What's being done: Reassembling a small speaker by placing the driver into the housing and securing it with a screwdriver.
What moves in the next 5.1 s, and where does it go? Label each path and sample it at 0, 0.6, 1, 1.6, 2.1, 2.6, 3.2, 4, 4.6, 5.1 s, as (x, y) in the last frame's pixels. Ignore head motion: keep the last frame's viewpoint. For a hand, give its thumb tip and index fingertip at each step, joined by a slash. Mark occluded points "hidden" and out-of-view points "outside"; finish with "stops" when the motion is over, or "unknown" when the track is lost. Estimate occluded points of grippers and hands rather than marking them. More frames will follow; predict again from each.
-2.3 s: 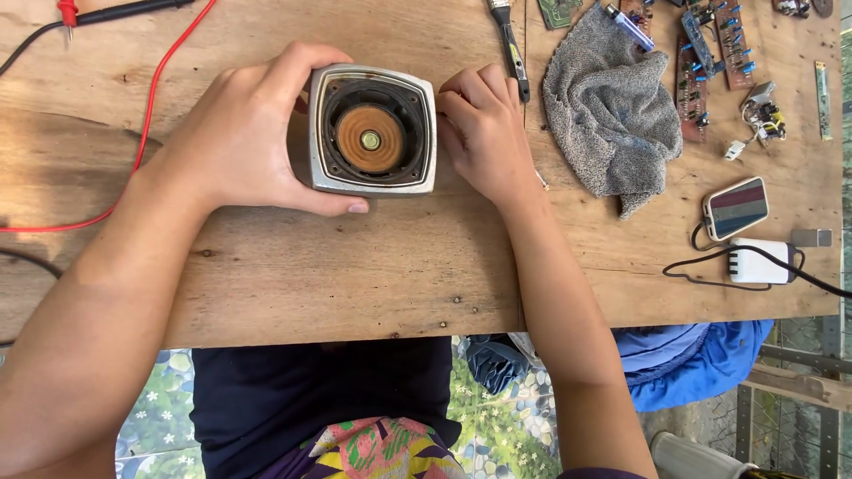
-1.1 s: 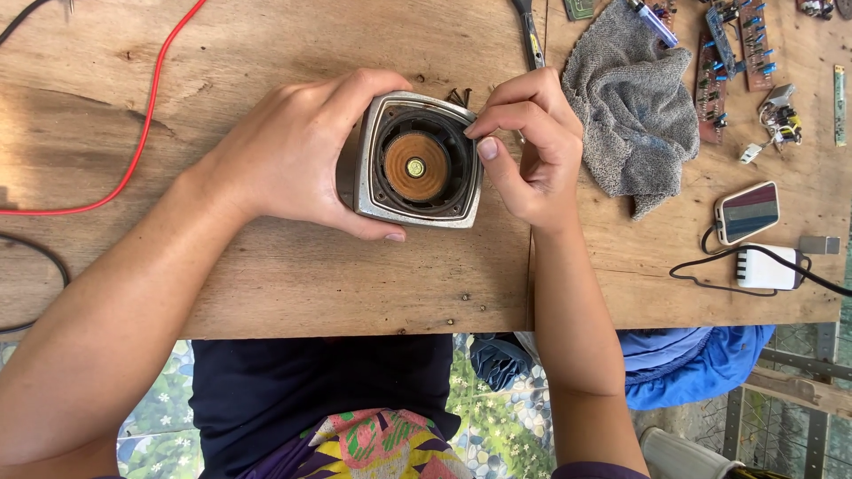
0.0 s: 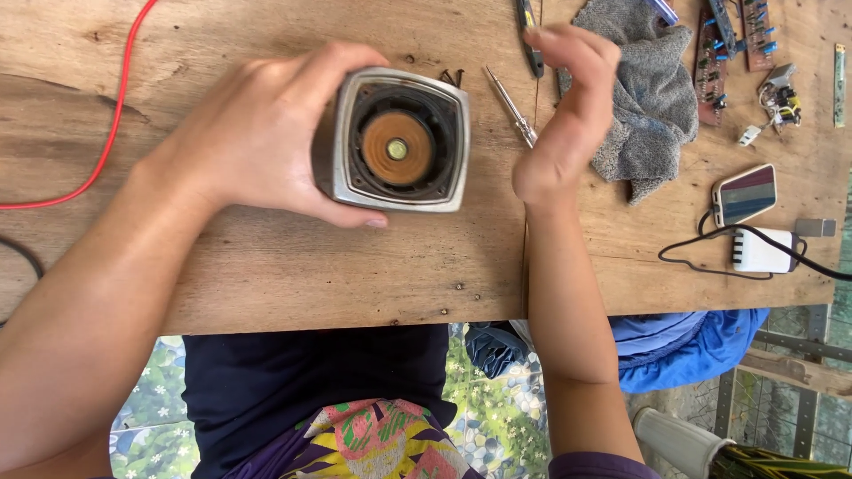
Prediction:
small silver speaker housing with driver: (398, 141) (382, 110) (418, 144) (417, 145) (413, 145) (412, 146) (415, 143) (369, 95) (392, 114) (388, 111)
small dark screw: hidden hidden (451, 111) (414, 85) (411, 94) (412, 85) hidden hidden hidden hidden
left hand: (379, 218)/(378, 65) (366, 194)/(350, 37) (406, 224)/(403, 68) (407, 226)/(404, 72) (406, 227)/(403, 73) (405, 228)/(401, 74) (399, 228)/(392, 67) (359, 184)/(332, 24) (388, 201)/(364, 39) (388, 200)/(364, 35)
right hand: (557, 107)/(527, 44) (455, 70)/(449, 68) (465, 102)/(471, 95) (421, 85)/(420, 84) (417, 91)/(415, 87) (422, 76)/(415, 82) (496, 67)/(488, 19) (467, 62)/(469, 64) (385, 157)/(386, 152) (383, 160)/(387, 153)

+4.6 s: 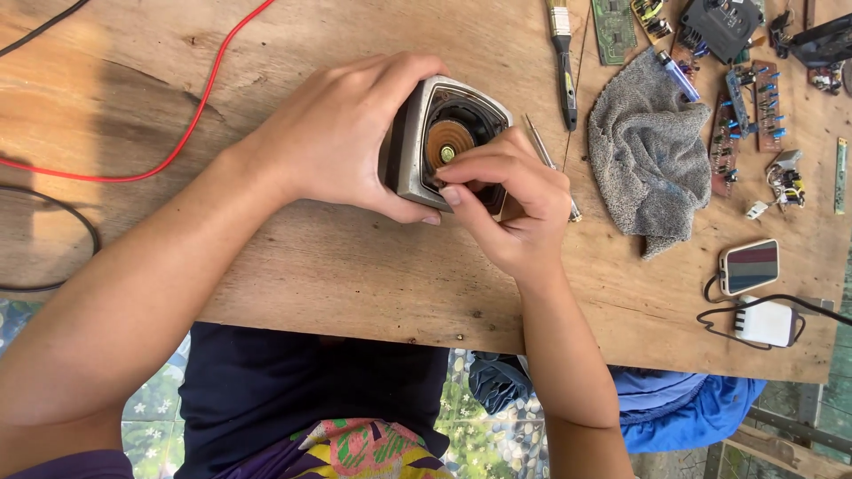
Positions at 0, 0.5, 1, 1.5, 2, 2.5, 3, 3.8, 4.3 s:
small dark screw: hidden hidden hidden hidden hidden hidden (538, 149) (489, 169) hidden
left hand: (431, 221)/(438, 77) (431, 220)/(439, 74) (427, 213)/(436, 73) (423, 220)/(434, 74) (412, 216)/(422, 78) stops
right hand: (444, 181)/(445, 177) (442, 183)/(445, 177) (444, 188)/(432, 170) (578, 229)/(574, 131) (514, 111)/(506, 106) (517, 125)/(503, 122) (543, 144)/(548, 142) (545, 208)/(501, 184) (614, 151)/(568, 120)

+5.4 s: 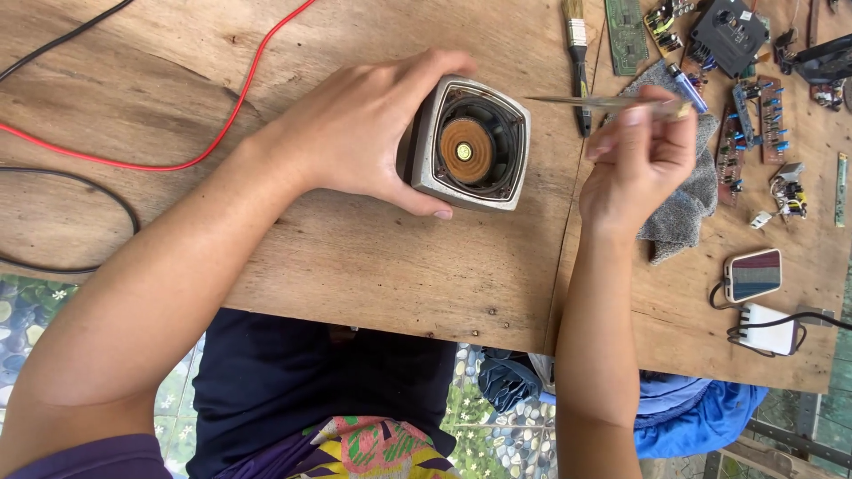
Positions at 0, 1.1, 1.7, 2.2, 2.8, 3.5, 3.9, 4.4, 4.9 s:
clear-handled tester screwdriver: (615, 104) outside outside outside outside (661, 44) (643, 65) (651, 72) (659, 47)
right hand: (637, 105)/(646, 96) (681, 20)/outside (689, 7)/outside outside (647, 57)/(718, 7) (667, 58)/(672, 47) (645, 60)/(664, 82) (658, 78)/(676, 97) (696, 28)/(674, 59)

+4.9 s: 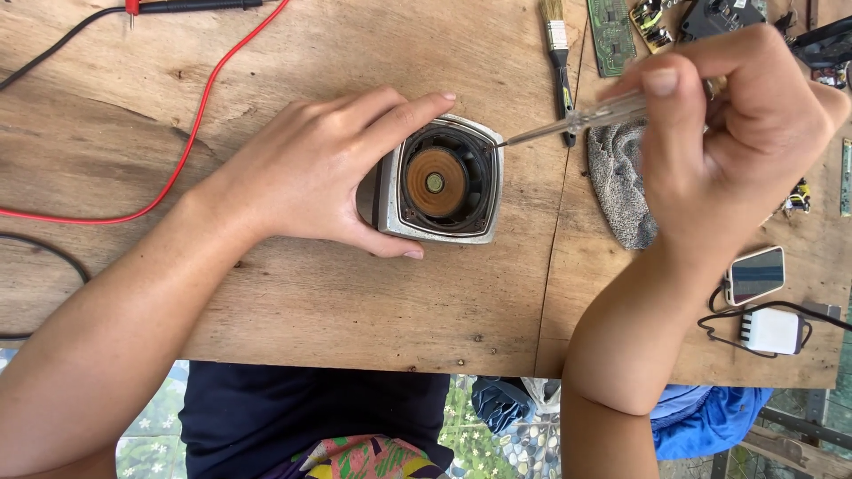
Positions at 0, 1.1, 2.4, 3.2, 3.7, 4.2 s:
clear-handled tester screwdriver: (606, 113) (595, 122) (591, 101) (617, 101) (596, 95) (591, 97)
right hand: (663, 61)/(646, 86) (661, 91)/(644, 73) (597, 93)/(630, 52) (633, 85)/(696, 19) (608, 71)/(651, 24) (603, 73)/(643, 24)

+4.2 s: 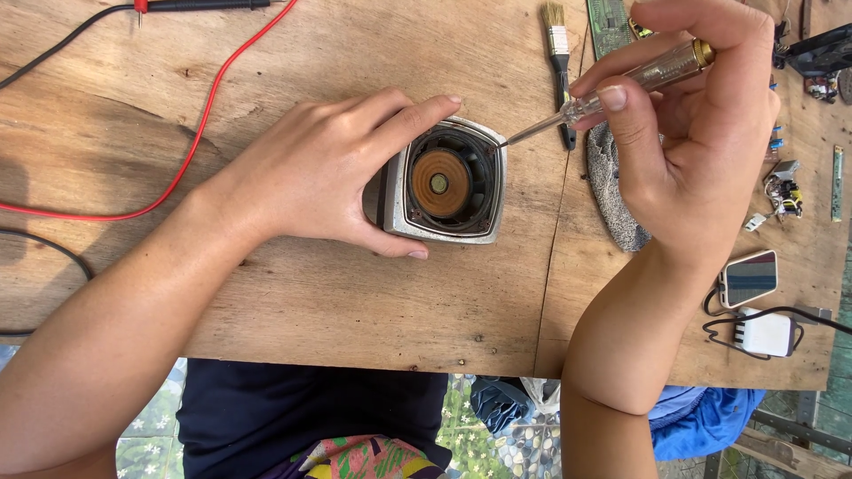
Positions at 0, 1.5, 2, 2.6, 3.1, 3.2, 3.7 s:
right hand: (611, 74)/(651, 28) (662, 66)/(667, 55) (639, 62)/(664, 4) (624, 70)/(658, 41) (649, 80)/(639, 25) (659, 97)/outside (637, 100)/(613, 29)

